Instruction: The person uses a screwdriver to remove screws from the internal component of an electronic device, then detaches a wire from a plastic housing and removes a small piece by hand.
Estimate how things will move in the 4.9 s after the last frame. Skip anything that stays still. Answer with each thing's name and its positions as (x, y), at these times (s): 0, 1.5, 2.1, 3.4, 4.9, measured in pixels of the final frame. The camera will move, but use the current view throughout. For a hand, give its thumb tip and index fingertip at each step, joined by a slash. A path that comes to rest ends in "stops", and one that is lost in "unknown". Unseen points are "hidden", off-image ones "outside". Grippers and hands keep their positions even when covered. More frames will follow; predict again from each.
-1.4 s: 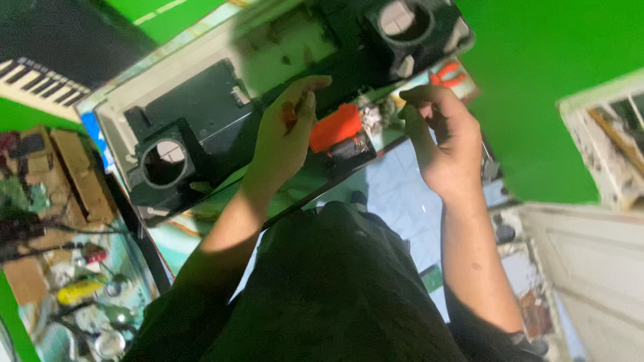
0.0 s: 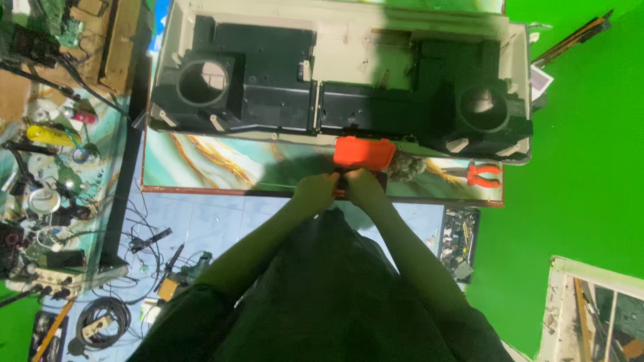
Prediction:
orange-handled screwdriver: (339, 191) (328, 197) (259, 207) outside outside
small black plastic piece: hidden (336, 172) hidden outside hidden
left hand: (337, 190)/(335, 181) (330, 179)/(337, 181) (265, 190)/(282, 186) outside/(2, 225) (22, 113)/(33, 118)
right hand: (342, 183)/(342, 180) (346, 177)/(344, 168) (272, 199)/(270, 183) (55, 195)/(50, 259) outside

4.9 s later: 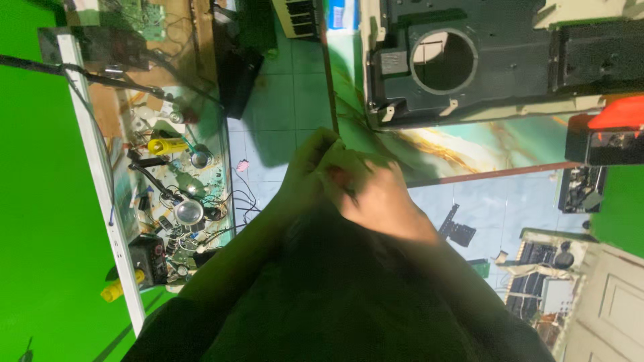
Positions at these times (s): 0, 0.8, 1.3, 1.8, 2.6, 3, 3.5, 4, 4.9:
orange-handled screwdriver: (339, 177) (496, 145) (504, 141) (486, 134) (480, 121) (489, 123) (485, 117) (469, 109) (387, 95)
small black plastic piece: hidden hidden hidden (359, 114) (389, 131) (397, 124) (395, 125) hidden hidden
left hand: (340, 148)/(343, 150) (363, 131)/(365, 116) (387, 118)/(385, 112) (380, 116)/(378, 109) (407, 131)/(399, 124) (406, 122)/(404, 115) (401, 126)/(397, 122) (436, 133)/(436, 124) (413, 118)/(415, 112)
right hand: (333, 180)/(331, 164) (475, 146)/(476, 140) (488, 136)/(491, 135) (472, 129)/(474, 126) (469, 127)/(465, 112) (477, 131)/(470, 118) (478, 122)/(474, 110) (456, 118)/(454, 103) (421, 120)/(418, 108)

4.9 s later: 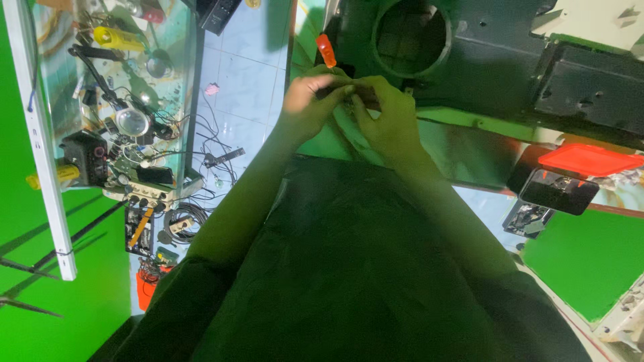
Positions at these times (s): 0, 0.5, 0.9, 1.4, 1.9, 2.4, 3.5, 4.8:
orange-handled screwdriver: (328, 56) (323, 38) (328, 37) (334, 35) (328, 37) (325, 45) (320, 45) (317, 48)
left hand: (350, 93)/(355, 86) (340, 75)/(345, 69) (312, 62)/(316, 62) (305, 81)/(322, 68) (305, 83)/(322, 69) (307, 86)/(322, 71) (305, 77)/(319, 68) (303, 79)/(318, 68)
right hand: (354, 99)/(356, 83) (354, 89)/(359, 83) (350, 103)/(355, 96) (333, 104)/(343, 97) (320, 97)/(350, 114) (315, 97)/(334, 97) (345, 112)/(367, 99) (319, 95)/(337, 92)

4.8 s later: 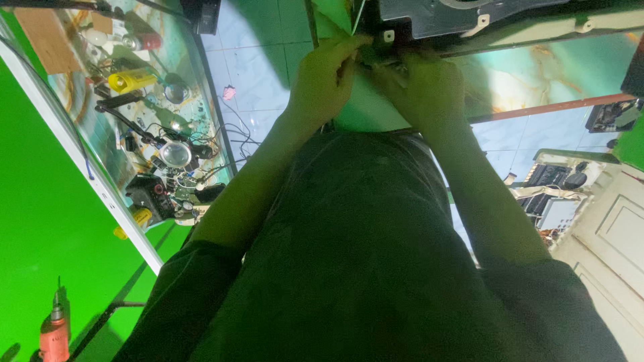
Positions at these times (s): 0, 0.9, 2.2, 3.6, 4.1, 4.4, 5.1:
orange-handled screwdriver: (359, 14) (364, 4) (358, 25) outside (410, 10) (456, 29) (506, 63)
left hand: (351, 57)/(367, 37) (352, 58)/(370, 33) (353, 59)/(370, 32) (369, 73)/(393, 45) (377, 79)/(399, 61) (394, 95)/(419, 82) (397, 79)/(390, 63)
right hand: (375, 70)/(393, 57) (374, 67)/(393, 52) (376, 68)/(391, 53) (377, 73)/(399, 55) (386, 79)/(402, 47) (446, 78)/(472, 31) (512, 85)/(516, 55)

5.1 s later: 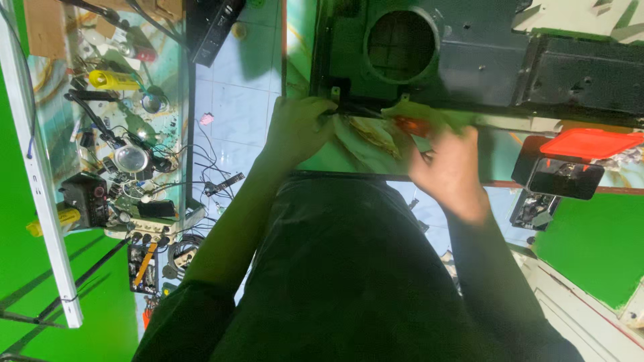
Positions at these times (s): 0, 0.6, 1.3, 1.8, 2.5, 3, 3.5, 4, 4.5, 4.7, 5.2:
orange-handled screwdriver: (404, 123) (390, 112) (387, 107) (369, 114) (370, 100) (370, 99) (367, 99) (369, 98) (368, 89) (367, 94) hidden
left hand: (333, 122)/(330, 109) (340, 117)/(332, 112) (339, 116)/(333, 112) (346, 109)/(349, 87) (350, 112)/(359, 103) (349, 112)/(358, 102) (345, 112)/(354, 103) (348, 109)/(357, 101) (353, 106)/(361, 94) (352, 107)/(358, 95) (349, 116)/(362, 106)
right hand: (409, 140)/(410, 118) (380, 119)/(384, 105) (382, 119)/(383, 109) (378, 126)/(377, 113) (371, 114)/(370, 99) (370, 112)/(371, 96) (375, 118)/(371, 100) (375, 114)/(371, 95) (378, 109)/(373, 72) (374, 103)/(371, 88) (355, 108)/(361, 97)

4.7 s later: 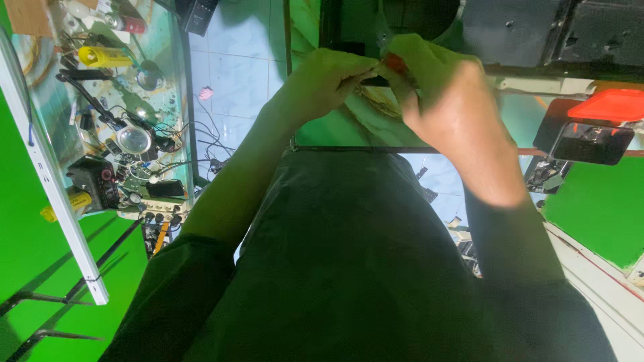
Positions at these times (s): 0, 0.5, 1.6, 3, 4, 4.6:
left hand: (369, 77)/(376, 62) (366, 87)/(380, 75) (365, 68)/(371, 55) (375, 70)/(385, 57) (372, 69)/(375, 73) (377, 65)/(389, 53)
right hand: (399, 73)/(397, 55) (380, 80)/(388, 68) (360, 85)/(367, 37) (392, 77)/(396, 23) (381, 61)/(399, 39) (395, 66)/(417, 68)

